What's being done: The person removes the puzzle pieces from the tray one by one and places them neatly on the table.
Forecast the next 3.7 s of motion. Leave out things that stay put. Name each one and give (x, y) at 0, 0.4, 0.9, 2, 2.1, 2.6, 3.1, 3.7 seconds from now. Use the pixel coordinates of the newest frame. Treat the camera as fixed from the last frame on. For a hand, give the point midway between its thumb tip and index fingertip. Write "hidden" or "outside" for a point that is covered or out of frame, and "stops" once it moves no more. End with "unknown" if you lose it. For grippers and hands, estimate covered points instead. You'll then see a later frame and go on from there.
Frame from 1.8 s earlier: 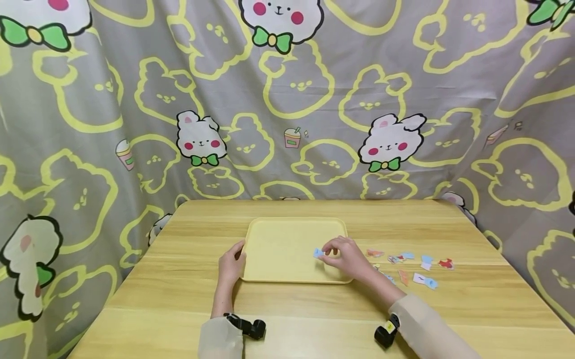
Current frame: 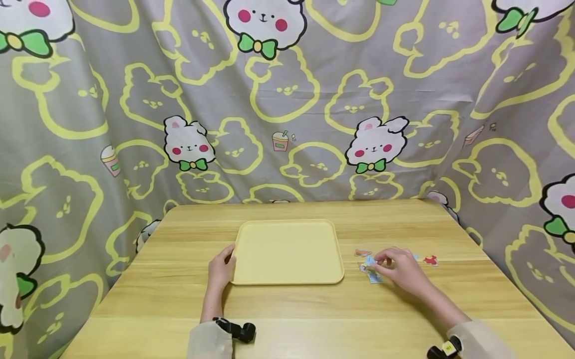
light blue puzzle piece: (370, 261) (389, 263) (414, 268) (433, 277) (434, 277) (436, 279) (436, 278) hidden
right hand: (374, 267) (394, 271) (421, 276) (439, 282) stops

